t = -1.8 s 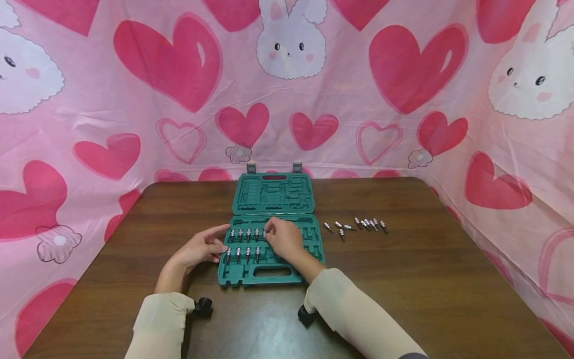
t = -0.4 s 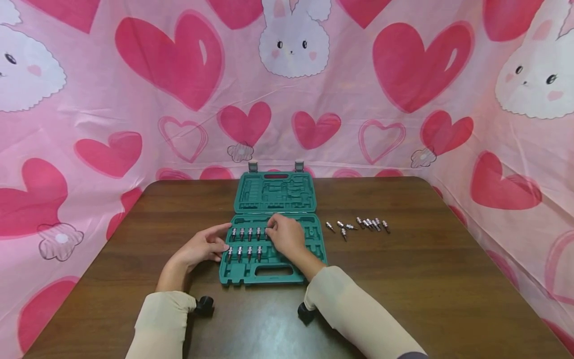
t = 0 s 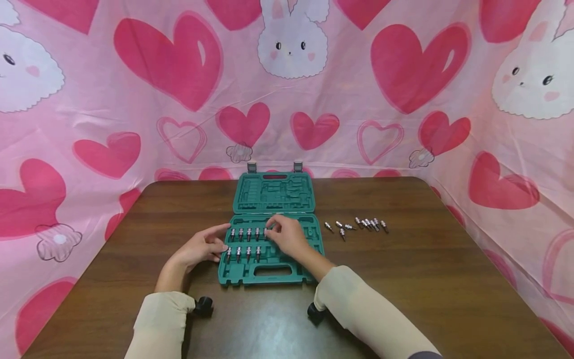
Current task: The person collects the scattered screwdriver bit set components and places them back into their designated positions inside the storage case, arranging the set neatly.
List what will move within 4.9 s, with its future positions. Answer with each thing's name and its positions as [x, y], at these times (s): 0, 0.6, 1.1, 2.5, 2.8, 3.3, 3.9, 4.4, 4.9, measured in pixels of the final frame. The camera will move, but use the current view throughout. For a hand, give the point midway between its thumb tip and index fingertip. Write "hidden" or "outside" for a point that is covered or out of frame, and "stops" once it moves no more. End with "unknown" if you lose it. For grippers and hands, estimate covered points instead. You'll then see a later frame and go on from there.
right hand: [264, 231] [272, 230] [283, 227] [321, 226] [327, 228] [336, 231] [339, 235] stops

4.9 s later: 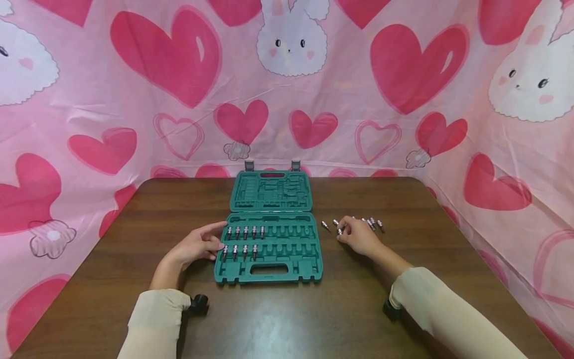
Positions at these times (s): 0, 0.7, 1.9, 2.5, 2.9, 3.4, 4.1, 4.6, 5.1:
silver screwdriver bit socket: [340, 231] [334, 225] [302, 225] [286, 227] [278, 230] [272, 238] [264, 249] stops
right hand: [339, 235] [332, 227] [300, 227] [284, 229] [276, 233] [270, 241] [263, 249] stops

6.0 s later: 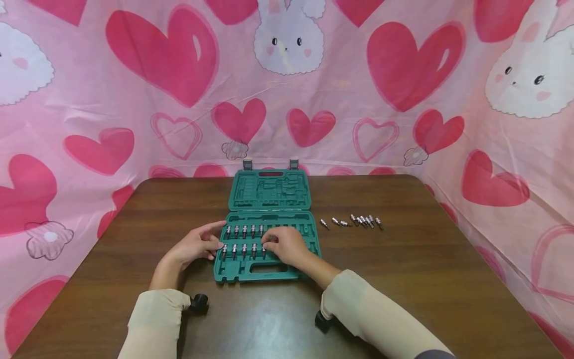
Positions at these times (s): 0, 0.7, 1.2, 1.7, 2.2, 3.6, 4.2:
right hand: [261, 247] [272, 241] [291, 234] [304, 227] [318, 223] [323, 229] [323, 229]

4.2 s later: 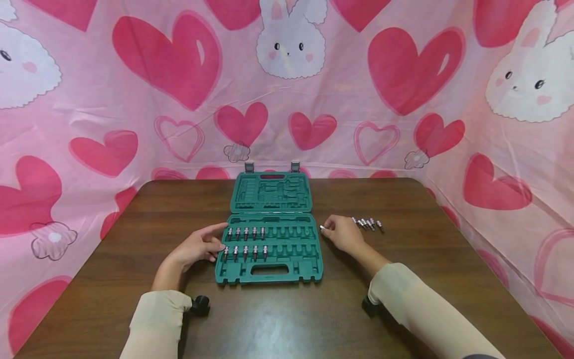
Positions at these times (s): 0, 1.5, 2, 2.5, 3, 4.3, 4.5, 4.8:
silver screwdriver bit socket: [324, 228] [318, 220] [309, 217] [296, 220] [283, 224] [271, 230] stops
right hand: [324, 232] [316, 219] [307, 218] [294, 221] [280, 225] [268, 230] stops

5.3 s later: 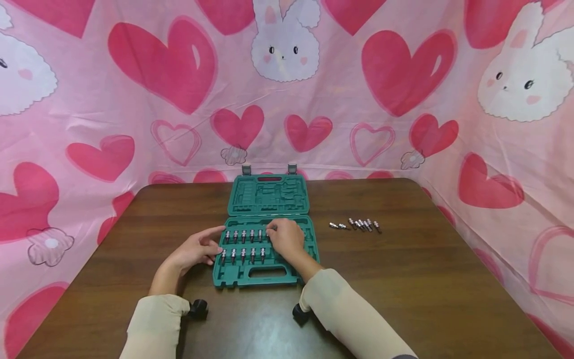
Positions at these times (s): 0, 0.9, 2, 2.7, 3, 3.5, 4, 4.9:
right hand: [265, 230] [265, 231] [265, 231] [270, 229] [277, 226] [294, 222] [316, 216] [348, 213]

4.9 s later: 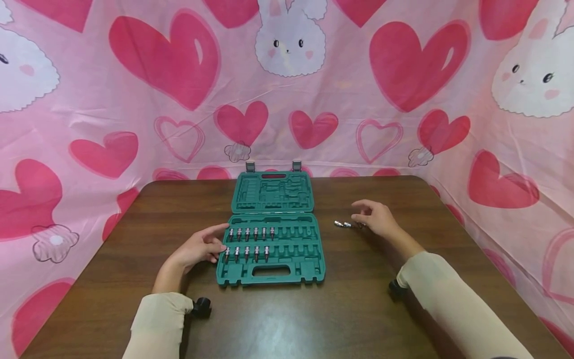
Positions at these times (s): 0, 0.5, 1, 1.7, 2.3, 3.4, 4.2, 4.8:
silver screwdriver bit socket: [383, 224] [383, 224] [383, 224] [383, 224] [384, 223] [385, 213] [362, 206] [340, 208]
right hand: [354, 212] [366, 214] [375, 219] [380, 225] [385, 225] [388, 215] [363, 207] [340, 209]

